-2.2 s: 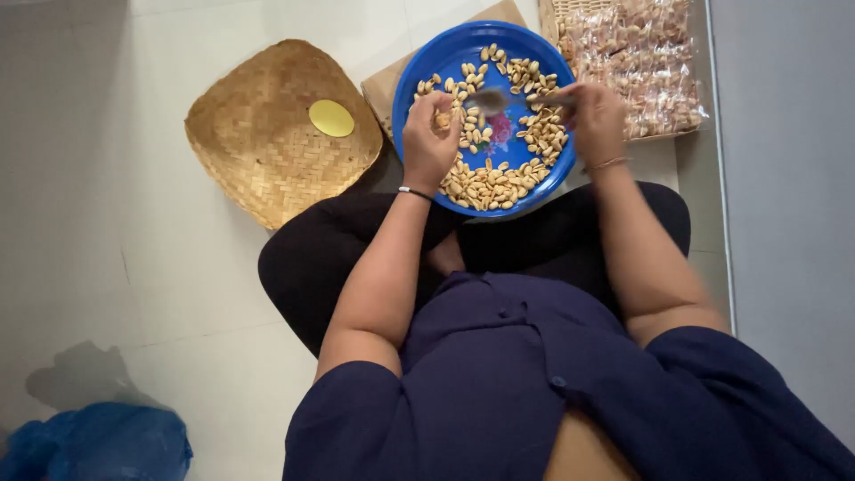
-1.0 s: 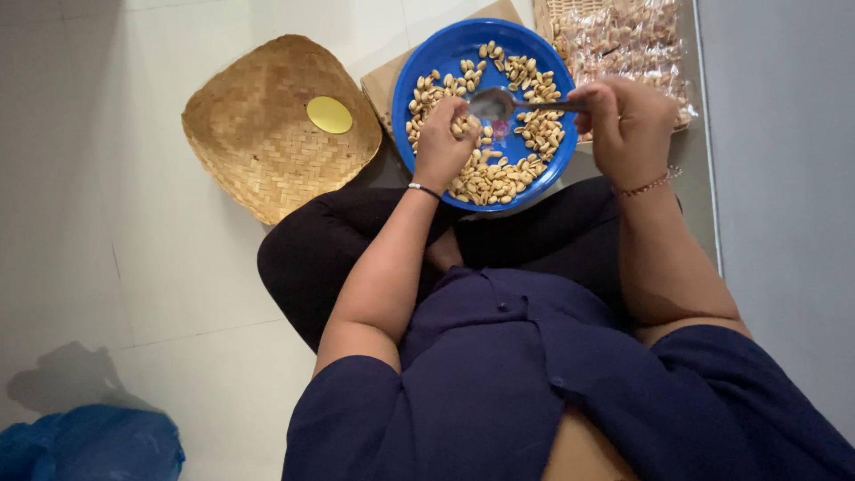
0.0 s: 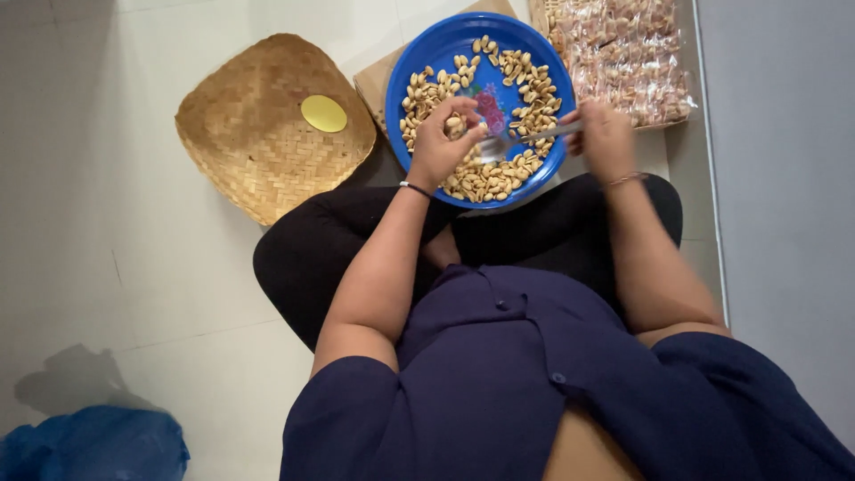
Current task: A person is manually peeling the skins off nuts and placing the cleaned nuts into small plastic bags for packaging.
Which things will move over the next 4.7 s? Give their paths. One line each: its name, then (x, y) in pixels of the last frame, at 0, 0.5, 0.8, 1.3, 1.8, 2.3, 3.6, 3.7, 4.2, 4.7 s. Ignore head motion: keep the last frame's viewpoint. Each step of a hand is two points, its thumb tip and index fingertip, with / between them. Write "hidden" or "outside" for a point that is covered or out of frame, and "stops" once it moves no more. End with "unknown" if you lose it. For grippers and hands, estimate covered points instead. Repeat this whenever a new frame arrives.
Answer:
metal spoon: (532, 136) (565, 111) (542, 107) (541, 120) (548, 82) (521, 128) (534, 146) stops
small clear bag of nuts: (457, 126) (457, 124) (465, 128) (449, 114) (452, 113) (454, 118) (473, 111) (476, 108) (474, 118) (465, 42)
left hand: (484, 131)/(476, 105) (478, 123)/(470, 115) (483, 135)/(474, 114) (474, 119)/(467, 108) (473, 121)/(475, 105) (477, 129)/(470, 113) (476, 116)/(482, 107) (477, 113)/(484, 103) (479, 111)/(478, 107) (406, 69)/(399, 54)
right hand: (589, 98)/(565, 117) (656, 80)/(619, 99) (622, 76)/(589, 95) (607, 104)/(590, 118) (605, 83)/(582, 91) (565, 118)/(569, 112) (478, 113)/(479, 103) (482, 108)/(483, 102) (479, 116)/(480, 107) (472, 31)/(476, 36)

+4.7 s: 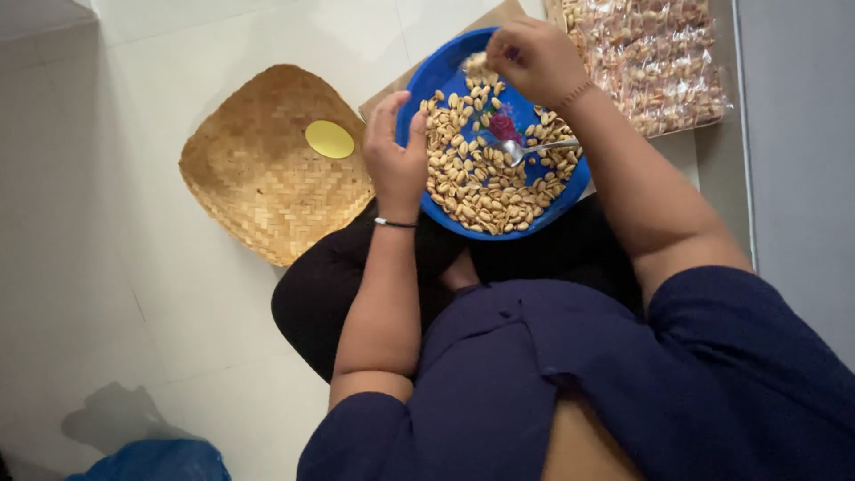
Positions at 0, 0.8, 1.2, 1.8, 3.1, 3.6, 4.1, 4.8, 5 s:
small clear bag of nuts: (480, 67) (495, 63) (481, 53) (454, 54) (461, 89) (431, 87) stops
small clear bag of nuts: hidden hidden hidden hidden hidden hidden hidden (609, 31) (581, 126)
left hand: (419, 113)/(410, 96) (396, 150)/(392, 113) (396, 152)/(391, 111) (399, 148)/(391, 103) (385, 150)/(383, 103) (391, 153)/(388, 103) (396, 135)/(382, 103) (413, 130)/(346, 91) (482, 164)/(449, 116)
right hand: (487, 54)/(492, 60) (507, 51)/(510, 57) (495, 36)/(503, 42) (464, 39)/(471, 46) (474, 93)/(481, 91) (435, 67)/(440, 71) outside (637, 30)/(632, 42) (614, 109)/(612, 113)

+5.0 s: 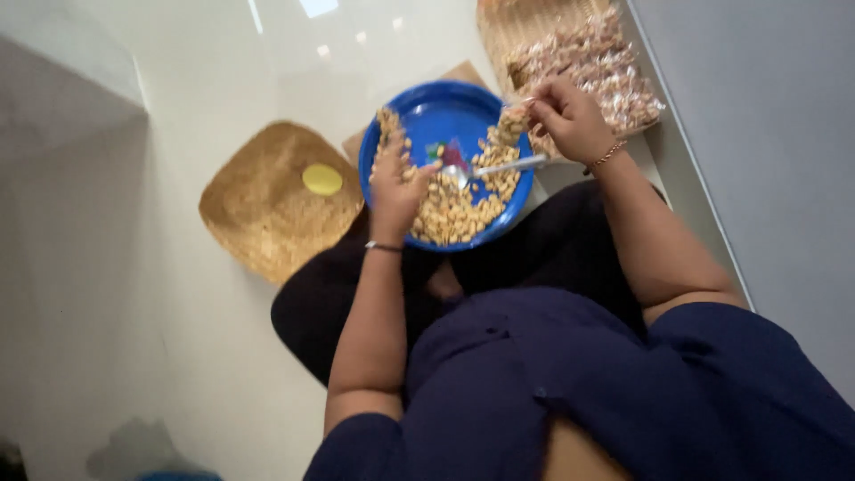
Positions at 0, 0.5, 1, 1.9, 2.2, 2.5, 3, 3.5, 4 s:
small clear bag of nuts: (512, 123) (470, 161) (454, 126) (466, 142) (464, 142) (461, 137) (463, 143) (465, 127) (454, 132)
left hand: (435, 165)/(403, 131) (463, 170)/(466, 156) (459, 135)/(452, 117) (484, 152)/(460, 126) (458, 144)/(457, 120) (462, 136)/(454, 123) (453, 132)/(452, 126) (483, 150)/(457, 123) (462, 141)/(451, 119)
right hand: (534, 104)/(534, 108) (482, 175)/(482, 162) (467, 125)/(468, 94) (472, 132)/(470, 134) (477, 132)/(472, 118) (459, 160)/(468, 146) (453, 164)/(456, 146) (455, 156)/(478, 136) (454, 151)/(470, 142)

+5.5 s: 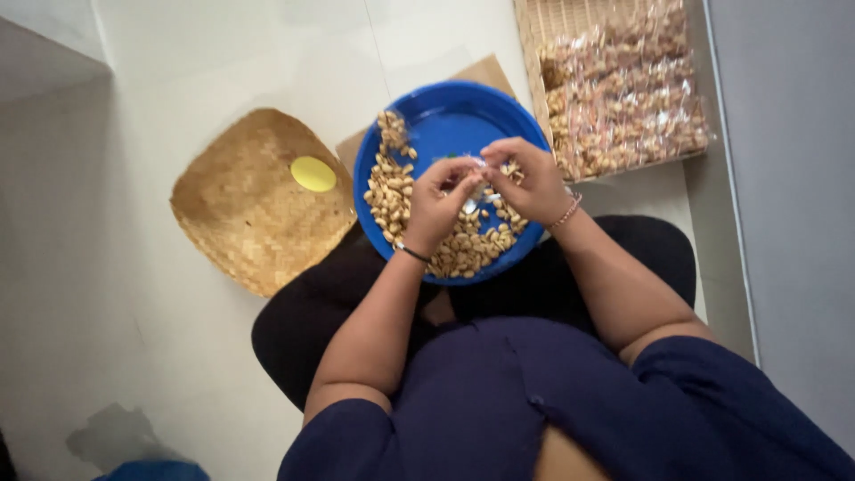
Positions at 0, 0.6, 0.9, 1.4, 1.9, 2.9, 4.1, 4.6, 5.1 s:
small clear bag of nuts: (480, 175) (477, 170) (476, 179) (477, 166) (459, 164) (426, 103) (414, 110) stops
small clear bag of nuts: hidden hidden hidden hidden hidden hidden (554, 52) (478, 169) (490, 174)
left hand: (483, 176)/(478, 163) (488, 178)/(468, 146) (492, 184)/(489, 155) (480, 174)/(470, 152) (467, 165)/(461, 141) (372, 164)/(361, 134) (456, 160)/(430, 125) (488, 177)/(479, 157) (479, 179)/(473, 141)
right hand: (485, 168)/(484, 149) (490, 168)/(492, 153) (478, 176)/(483, 167) (469, 185)/(473, 154) (461, 190)/(475, 173) (423, 117)/(440, 113) (569, 48)/(583, 44) (486, 169)/(488, 150) (497, 185)/(481, 143)

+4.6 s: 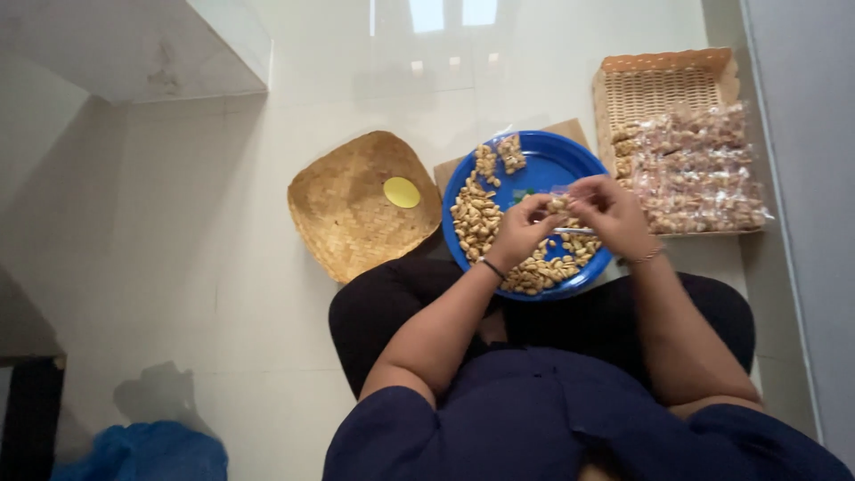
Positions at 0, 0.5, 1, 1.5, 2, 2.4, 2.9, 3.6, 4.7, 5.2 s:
small clear bag of nuts: (561, 206) (571, 211) (560, 201) (552, 197) (550, 207) (555, 205) (549, 149) (538, 154) stops
left hand: (566, 217)/(560, 200) (559, 215)/(558, 185) (562, 211)/(556, 204) (569, 215)/(550, 179) (556, 210)/(562, 194) (566, 216)/(556, 179) (542, 193)/(526, 176) (521, 461)/(595, 447) outside (537, 226)/(541, 217)
right hand: (569, 206)/(573, 191) (577, 219)/(569, 183) (566, 222)/(571, 192) (550, 210)/(559, 206) (545, 229)/(557, 220) (548, 219)/(561, 221) (540, 169)/(553, 155) (642, 171)/(649, 167) (688, 196)/(682, 203) (645, 165)/(644, 166)

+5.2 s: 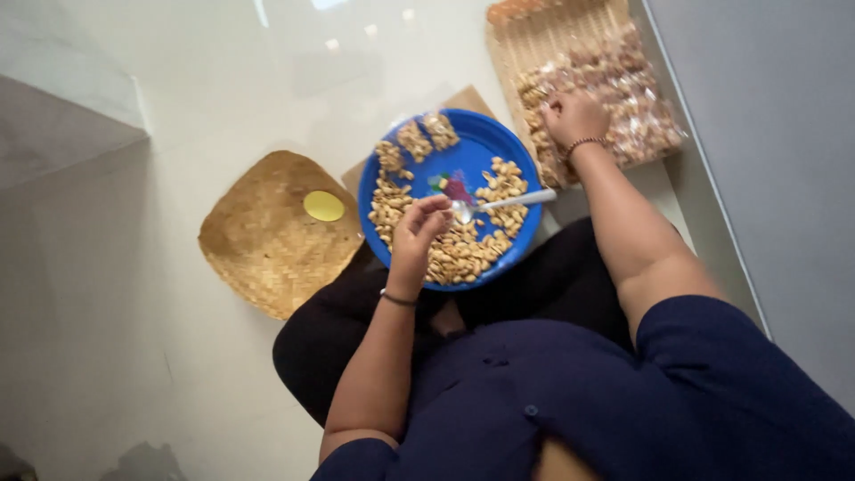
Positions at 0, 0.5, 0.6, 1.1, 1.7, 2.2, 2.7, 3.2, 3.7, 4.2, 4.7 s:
small clear bag of nuts: hidden (530, 109) (490, 153) (455, 204) (456, 182) (445, 203) (443, 203) (446, 208) (441, 194) stops
left hand: (440, 214)/(444, 202) (457, 210)/(443, 185) (465, 216)/(441, 179) (469, 220)/(463, 210) (463, 209)/(436, 175) (432, 205)/(432, 171) (428, 195)/(436, 188) (438, 202)/(440, 199) (449, 202)/(431, 179) (431, 196)/(434, 177) (446, 201)/(438, 191)
right hand: (550, 108)/(550, 110) (548, 95)/(549, 99) (515, 136)/(511, 138) (451, 209)/(447, 190) (445, 195)/(456, 185) (446, 221)/(441, 194) (443, 222)/(450, 215) (449, 200)/(446, 193) (454, 190)/(454, 188) (456, 198)/(449, 181) (442, 212)/(445, 203)

